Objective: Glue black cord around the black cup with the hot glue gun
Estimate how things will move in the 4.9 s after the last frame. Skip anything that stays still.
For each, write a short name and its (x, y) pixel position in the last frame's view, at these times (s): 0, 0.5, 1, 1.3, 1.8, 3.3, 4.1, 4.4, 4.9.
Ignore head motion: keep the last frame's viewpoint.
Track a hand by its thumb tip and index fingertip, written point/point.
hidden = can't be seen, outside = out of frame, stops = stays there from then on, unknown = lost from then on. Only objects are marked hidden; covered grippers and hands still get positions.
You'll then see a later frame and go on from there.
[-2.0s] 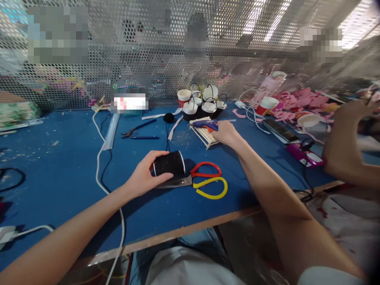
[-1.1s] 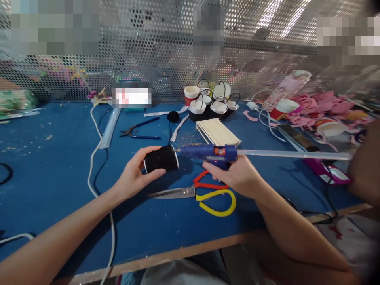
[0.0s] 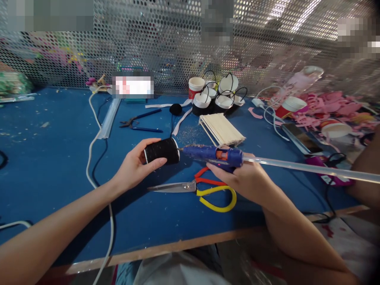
black cord-wrapped cup: (162, 151) (162, 152) (163, 153) (166, 155) (168, 156) (161, 152) (161, 152) (162, 153) (175, 172)
blue hot glue gun: (217, 156) (218, 157) (220, 156) (221, 154) (220, 152) (216, 160) (227, 112) (220, 119) (230, 128)
left hand: (166, 160)/(161, 142) (165, 157)/(161, 143) (166, 164)/(162, 143) (166, 168)/(166, 144) (166, 168)/(171, 150) (163, 155)/(160, 142) (164, 160)/(160, 141) (165, 162)/(161, 142) (174, 186)/(176, 158)
right hand: (213, 165)/(210, 166) (215, 165)/(210, 167) (218, 162)/(213, 164) (218, 161)/(213, 164) (218, 158)/(212, 160) (216, 167)/(210, 169) (225, 119)/(232, 128) (221, 122)/(228, 128) (190, 137)/(173, 158)

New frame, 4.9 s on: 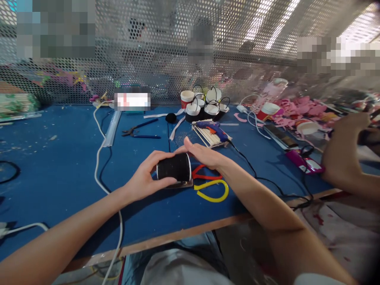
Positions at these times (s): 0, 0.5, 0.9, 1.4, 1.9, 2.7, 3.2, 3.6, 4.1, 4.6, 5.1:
black cord: (169, 141) (173, 142) (178, 145) (187, 139) (184, 142) (180, 144) (180, 145) (180, 146) (179, 142) (181, 143) (177, 145)
right hand: (184, 138)/(172, 158) (191, 140)/(175, 155) (183, 161)/(179, 164) (189, 147)/(189, 152) (185, 150)/(189, 155) (184, 152)/(186, 158) (184, 152)/(188, 158) (183, 153)/(187, 158) (183, 152)/(186, 158) (184, 152)/(191, 158) (189, 144)/(188, 157)

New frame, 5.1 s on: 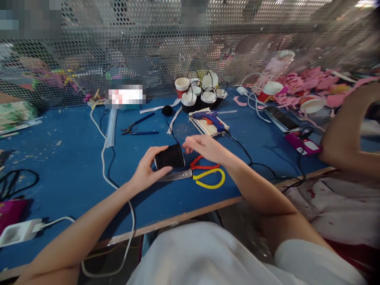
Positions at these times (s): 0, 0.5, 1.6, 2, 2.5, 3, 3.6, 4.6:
black cord-wrapped cup: (169, 158) (166, 174) (166, 151) (169, 151) (168, 145) (160, 143) stops
blue hot glue gun: (211, 120) (211, 120) (211, 120) (206, 117) (212, 111) (206, 138) (201, 143) (203, 140)
black cord: (175, 137) (164, 128) stops
left hand: (170, 168)/(168, 148) (164, 164)/(172, 150) (165, 160)/(160, 146) (165, 157)/(163, 143) (166, 141)/(165, 137) (158, 137)/(155, 134) (158, 138)/(156, 135) (160, 143)/(157, 136)
right hand: (184, 142)/(185, 152) (177, 179)/(188, 177) (182, 148)/(179, 147) (213, 124)/(214, 121) (210, 124)/(211, 123) (198, 146)/(200, 144) (198, 149)/(200, 149) (199, 146)/(202, 146)

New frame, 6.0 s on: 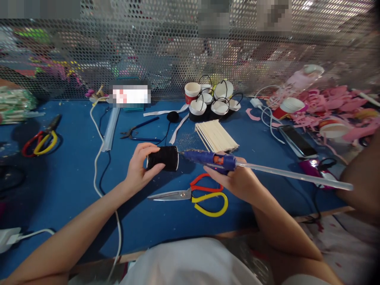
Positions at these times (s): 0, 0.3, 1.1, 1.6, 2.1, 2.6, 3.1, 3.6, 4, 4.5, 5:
black cord-wrapped cup: (163, 158) (161, 156) (159, 155) (160, 156) (158, 152) (161, 152) (166, 161) (171, 168) (169, 166) (171, 169) (171, 171)
blue hot glue gun: (213, 160) (216, 161) (206, 167) (207, 166) (216, 150) (215, 128) (221, 135) stops
black cord: (167, 134) (167, 134) (167, 134) (167, 134) (167, 134) (167, 134) (167, 134) (171, 153) (171, 151) (174, 149) (175, 150)
left hand: (162, 163)/(159, 151) (159, 159)/(156, 148) (158, 155)/(154, 146) (159, 155)/(155, 146) (156, 153)/(153, 144) (158, 154)/(154, 145) (170, 170)/(161, 146) (169, 165)/(166, 152) (168, 165)/(162, 141) (171, 172)/(161, 139) (170, 177)/(163, 141)
right hand: (208, 167)/(206, 167) (210, 168)/(207, 167) (203, 176)/(206, 174) (204, 176)/(207, 173) (211, 161)/(211, 158) (218, 131)/(224, 134) (173, 164)/(174, 161) (181, 157)/(177, 154) (184, 153)/(179, 149) (184, 150)/(181, 145) (184, 150)/(181, 146)

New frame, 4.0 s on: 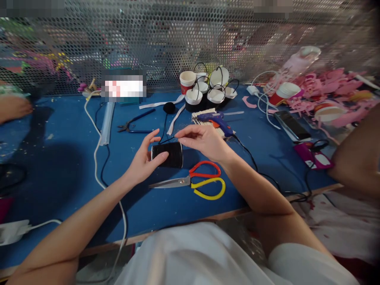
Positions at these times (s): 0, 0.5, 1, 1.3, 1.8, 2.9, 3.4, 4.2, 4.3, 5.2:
black cord-wrapped cup: (167, 154) (169, 157) (169, 158) (170, 158) (169, 157) (163, 147) stops
black cord: (169, 139) (172, 138) (172, 139) (171, 138) (171, 139) (164, 125) stops
left hand: (166, 154)/(159, 130) (169, 160)/(158, 129) (169, 164)/(160, 130) (169, 166)/(159, 131) (168, 164)/(159, 131) (162, 150)/(156, 130) (164, 153)/(162, 133) (170, 157)/(166, 139) (171, 162)/(165, 136) (168, 155)/(165, 139)
right hand: (181, 140)/(176, 137) (181, 137)/(178, 133) (181, 138)/(178, 134) (180, 138)/(178, 135) (180, 139)/(177, 136) (187, 131)/(185, 139) (176, 155)/(184, 160) (175, 157)/(179, 156) (176, 154)/(183, 157) (194, 141)/(196, 156)

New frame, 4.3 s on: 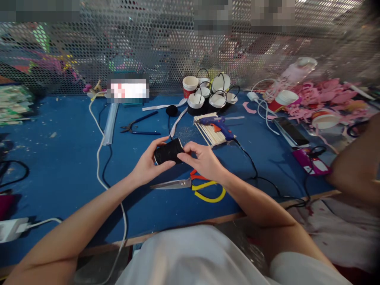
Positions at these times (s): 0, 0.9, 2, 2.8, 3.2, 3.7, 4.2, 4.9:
black cord-wrapped cup: (169, 152) (168, 151) (166, 153) (165, 152) (163, 151) stops
blue hot glue gun: (217, 124) (217, 124) (217, 124) (215, 122) (221, 112) (209, 146) (207, 152) (207, 153)
left hand: (174, 163)/(168, 138) (171, 156)/(168, 141) (170, 154)/(165, 140) (164, 145)/(165, 141) (162, 142)/(163, 140) stops
right hand: (179, 156)/(185, 159) (197, 143)/(198, 158) (178, 160)/(179, 161) (221, 131)/(223, 128) (222, 127)/(228, 116) (199, 157)/(202, 158) (203, 159)/(201, 158) (204, 160)/(203, 159)

